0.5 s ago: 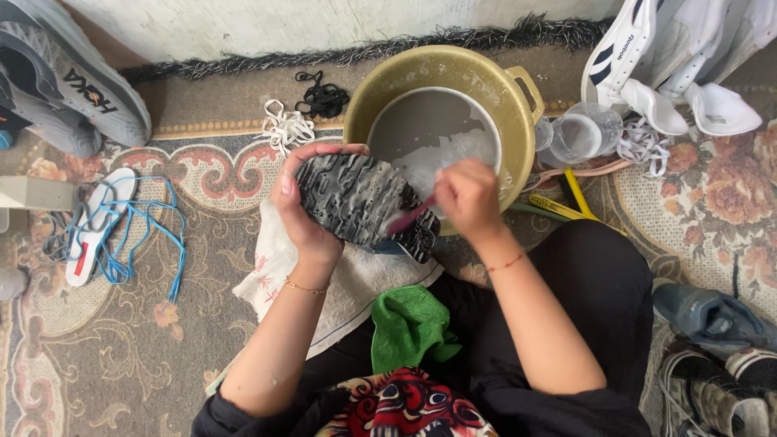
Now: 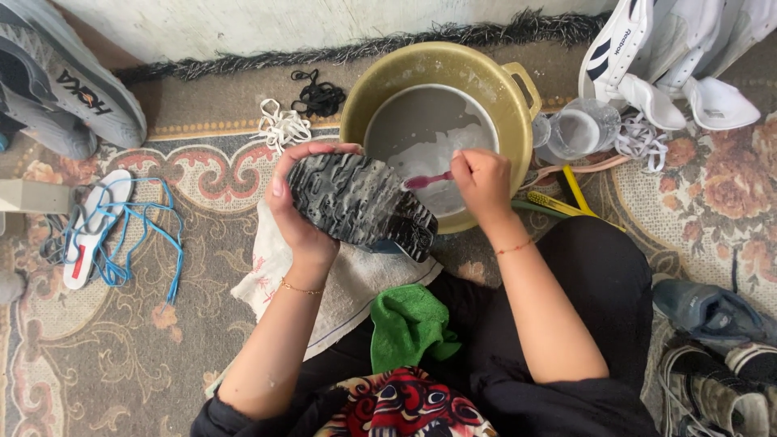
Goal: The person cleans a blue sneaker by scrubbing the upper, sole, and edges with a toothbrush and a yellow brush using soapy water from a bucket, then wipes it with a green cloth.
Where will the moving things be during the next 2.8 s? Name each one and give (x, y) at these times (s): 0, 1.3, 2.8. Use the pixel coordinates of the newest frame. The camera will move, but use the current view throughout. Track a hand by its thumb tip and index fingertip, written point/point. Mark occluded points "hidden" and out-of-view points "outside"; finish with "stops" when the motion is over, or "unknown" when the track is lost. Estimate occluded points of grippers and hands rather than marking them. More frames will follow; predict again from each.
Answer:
maroon toothbrush: (433, 178) (421, 197) (438, 190)
left hand: (271, 182)/(330, 147) (254, 189)/(320, 152) (250, 190)/(320, 156)
right hand: (454, 155)/(465, 181) (442, 169)/(455, 188) (474, 155)/(481, 178)

